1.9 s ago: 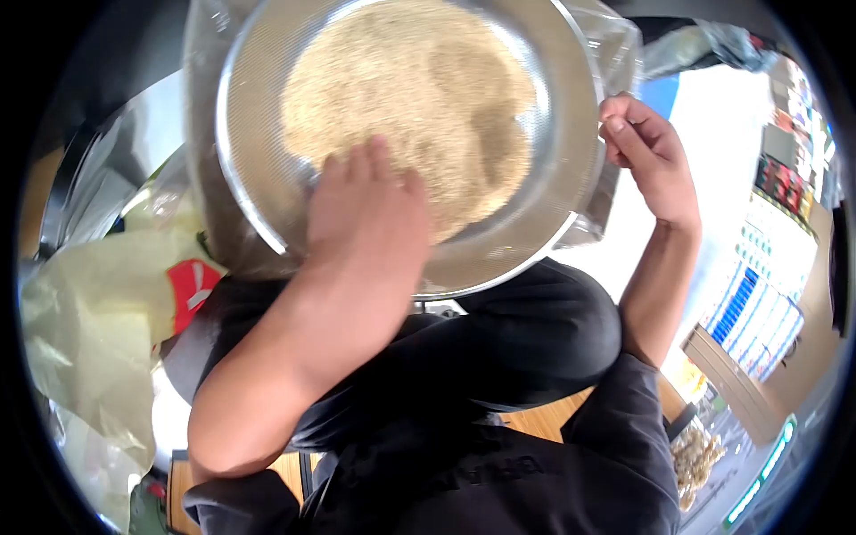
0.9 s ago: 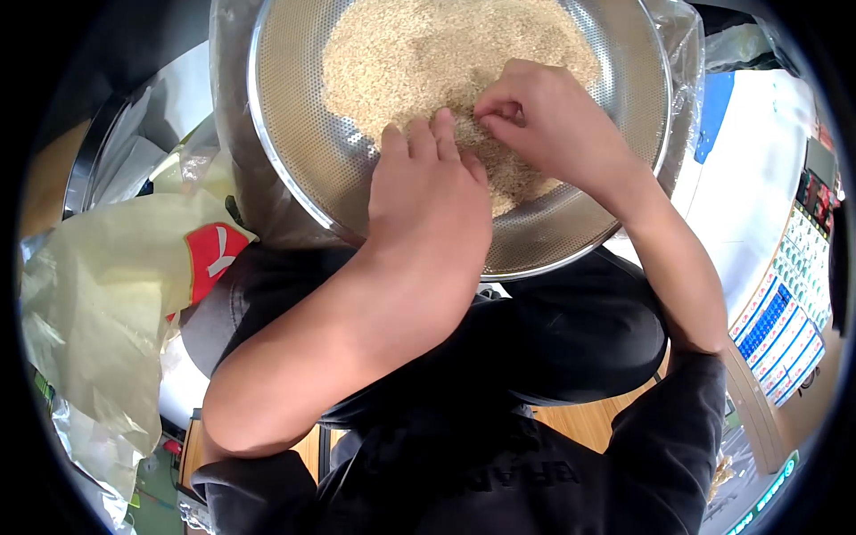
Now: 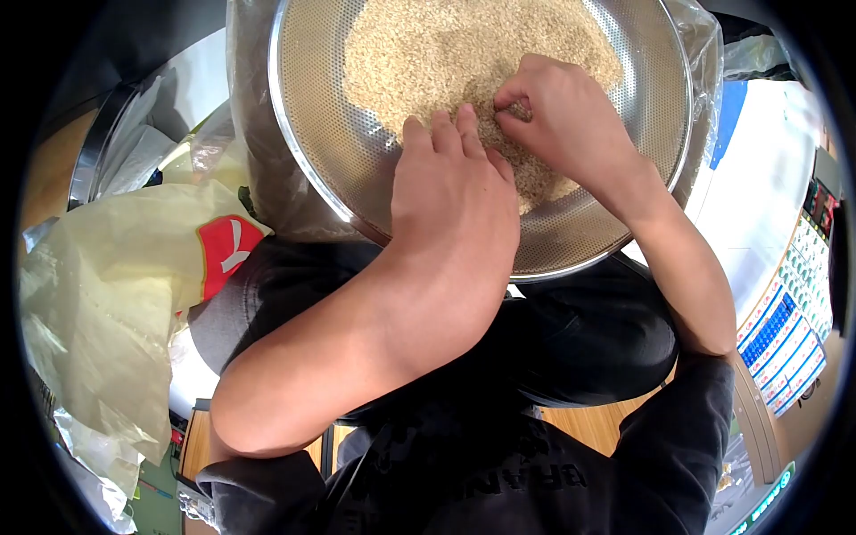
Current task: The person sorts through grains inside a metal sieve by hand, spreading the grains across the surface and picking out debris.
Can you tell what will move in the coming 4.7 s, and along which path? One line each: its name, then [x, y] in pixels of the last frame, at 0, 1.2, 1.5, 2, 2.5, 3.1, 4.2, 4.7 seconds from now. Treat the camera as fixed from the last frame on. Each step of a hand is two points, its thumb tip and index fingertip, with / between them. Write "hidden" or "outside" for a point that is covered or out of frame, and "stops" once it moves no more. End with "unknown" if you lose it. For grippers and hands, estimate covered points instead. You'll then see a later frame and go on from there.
pile of pale grains: [475, 74] [475, 74] [475, 74] [475, 74] [475, 74] [475, 74] [475, 74] [488, 63]
right hand: [508, 112]/[509, 102] [717, 154]/[715, 148] [717, 118]/[717, 116] [560, 25]/[557, 14] [575, 28]/[570, 25] [568, 27]/[562, 25] [663, 52]/[660, 46] [718, 104]/[716, 97]

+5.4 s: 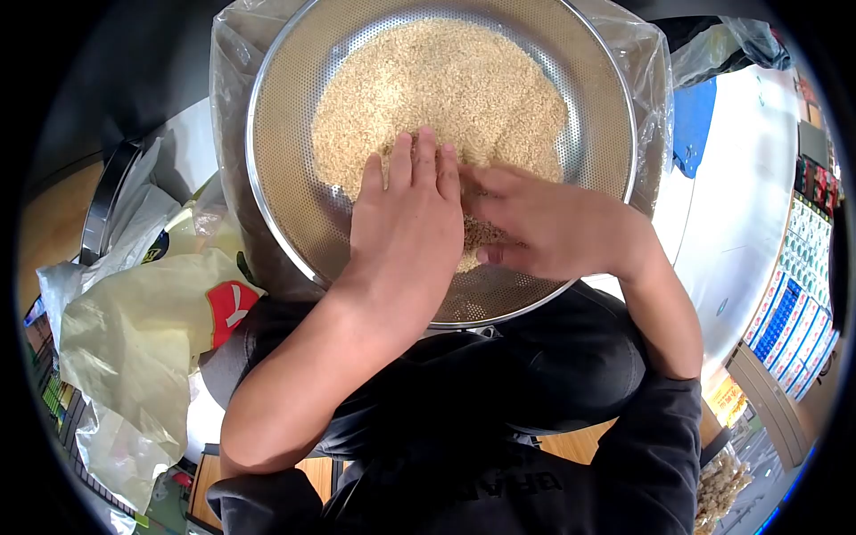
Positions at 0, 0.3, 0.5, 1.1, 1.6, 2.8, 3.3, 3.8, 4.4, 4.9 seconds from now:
pile of pale grains: [441, 120] [440, 122] [438, 132] [441, 125] [450, 139] [448, 158] [448, 158] [456, 159] [441, 160] [438, 162]
left hand: [446, 218]/[440, 147] [442, 230]/[455, 160] [437, 237]/[436, 189] [490, 230]/[493, 181] [455, 234]/[471, 191] [433, 223]/[427, 218] [426, 226]/[421, 219] [457, 262]/[482, 239] [427, 260]/[432, 259] [422, 237]/[433, 217]
right hand: [484, 244]/[460, 188] [504, 255]/[479, 225] [558, 141]/[522, 119] [552, 214]/[518, 196] [580, 168]/[554, 143] [503, 236]/[501, 231] [542, 226]/[538, 219] [661, 209]/[661, 205] [549, 213]/[521, 194] [514, 189]/[490, 186]

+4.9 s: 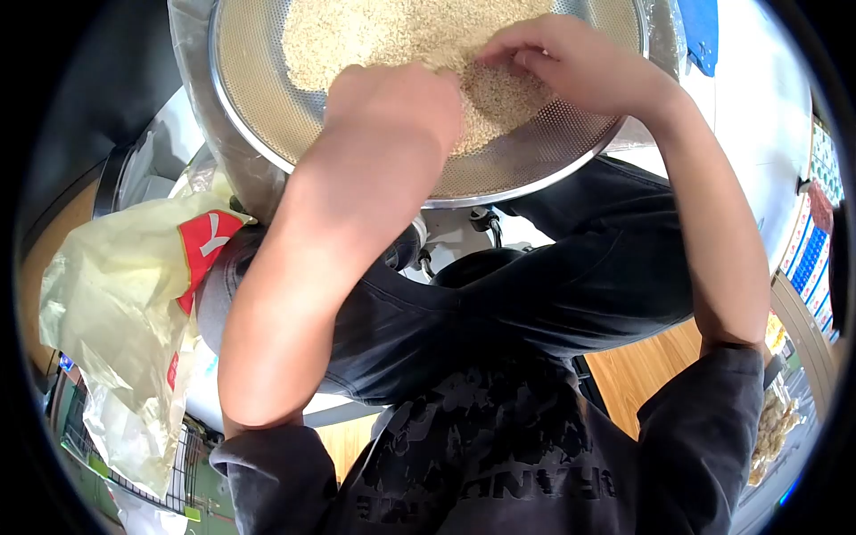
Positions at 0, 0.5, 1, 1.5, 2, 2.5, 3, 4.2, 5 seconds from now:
left hand: [417, 115]/[428, 98] [447, 124]/[471, 99] [379, 101]/[403, 81] [289, 90]/[319, 73] [331, 71]/[375, 31] [358, 104]/[392, 68] [380, 104]/[392, 68] [412, 88]/[414, 49] [393, 123]/[411, 41]
right hand: [513, 52]/[486, 55] [528, 69]/[506, 75] [538, 84]/[493, 90] [504, 101]/[454, 102] [467, 118]/[406, 95] [523, 55]/[477, 30] [515, 90]/[468, 64] [455, 24]/[454, 21] [454, 28]/[453, 23]

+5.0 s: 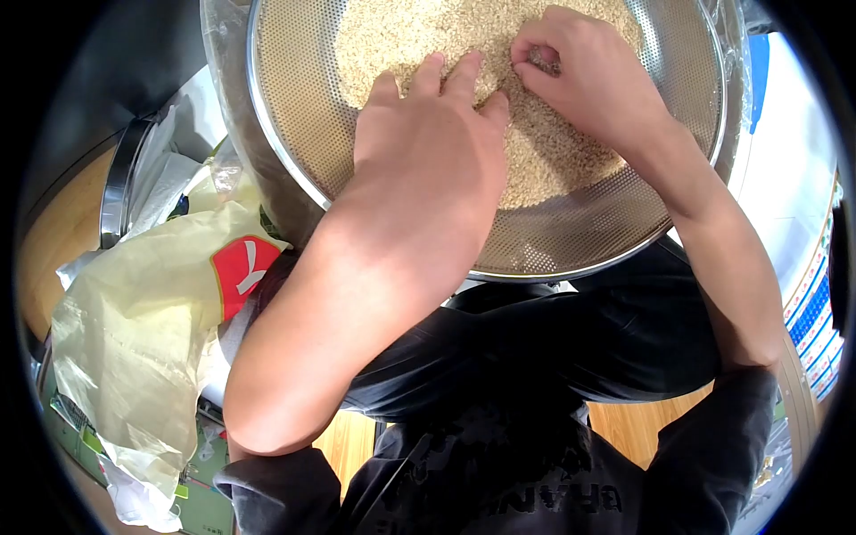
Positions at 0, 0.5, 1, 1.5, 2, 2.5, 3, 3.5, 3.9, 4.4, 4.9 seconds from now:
pile of pale grains: [490, 64] [490, 64] [490, 64] [492, 64] [523, 57] [493, 57] [493, 58] [490, 63] [484, 69] [493, 72] [497, 71]
left hand: [453, 170]/[487, 79] [456, 164]/[489, 82] [454, 176]/[489, 82] [508, 194]/[528, 139] [505, 145]/[523, 90] [489, 163]/[497, 110] [466, 201]/[447, 156] [501, 255]/[477, 212] [570, 296]/[559, 219] [536, 251]/[529, 182] [484, 247]/[516, 191]
right hand: [533, 69]/[532, 62] [531, 74]/[529, 68] [533, 68]/[540, 57] [615, 77]/[617, 82] [761, 125]/[746, 136] [641, 66]/[629, 49] [575, 143]/[537, 111] [617, 189]/[580, 167] [557, 169]/[509, 141] [627, 113]/[588, 99] [646, 177]/[589, 155]

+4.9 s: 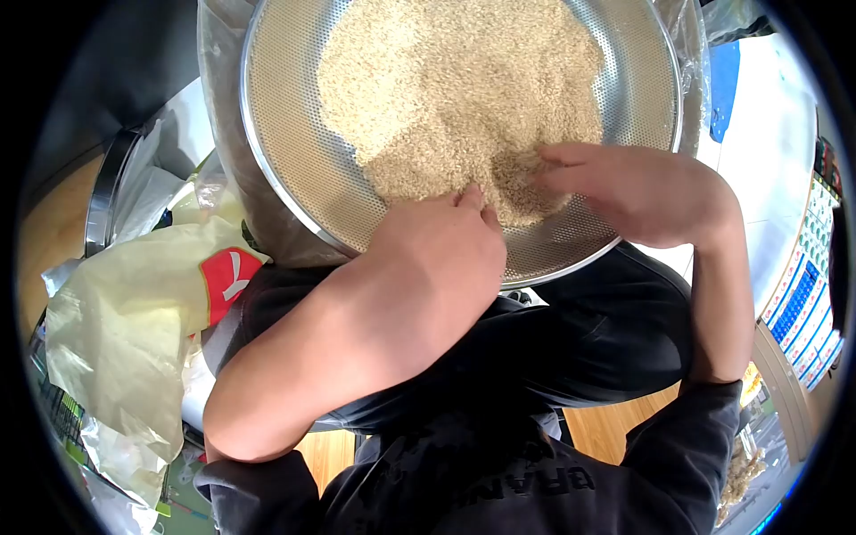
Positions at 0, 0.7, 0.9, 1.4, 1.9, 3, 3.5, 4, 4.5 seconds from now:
pile of pale grains: [461, 96] [458, 101] [404, 97] [450, 107] stops
left hand: [449, 257]/[477, 206] [497, 278]/[472, 217] [482, 263]/[452, 205] [481, 257]/[445, 215] [477, 253]/[435, 226] [496, 257]/[464, 203] stops
right hand: [600, 186]/[545, 170] [491, 175]/[468, 167] [508, 179]/[486, 171] [485, 173]/[475, 168] [484, 156]/[466, 146] [470, 140]/[474, 136] [467, 139]/[476, 135] [468, 138]/[471, 136] [466, 131]/[471, 132]

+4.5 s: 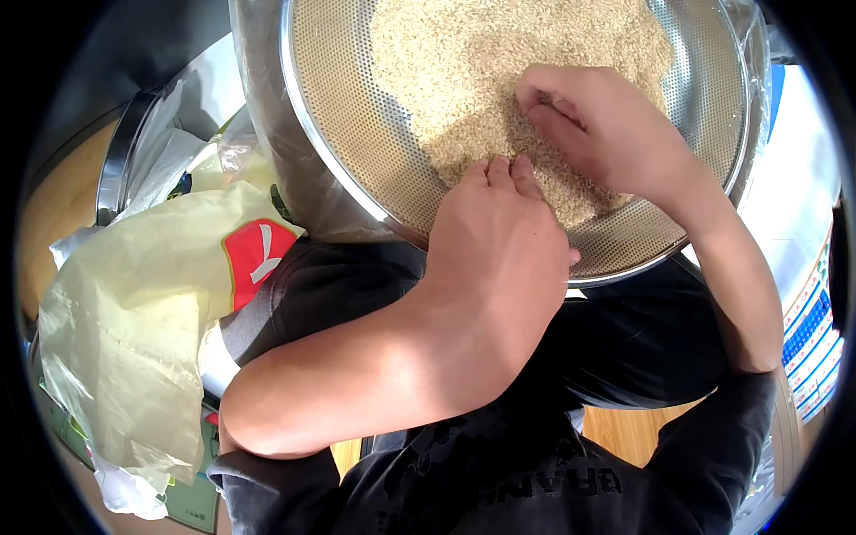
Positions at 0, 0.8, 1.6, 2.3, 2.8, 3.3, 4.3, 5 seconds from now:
pile of pale grains: [514, 80] [514, 80] [514, 80] [514, 80] [532, 63] [544, 61] [541, 54] [529, 78]
right hand: [541, 111]/[546, 113] [540, 116]/[536, 109] [532, 118]/[536, 115] [538, 116]/[550, 119] [618, 81]/[636, 104] [799, 165]/[792, 176] [768, 125]/[757, 96] [602, 52]/[593, 46]

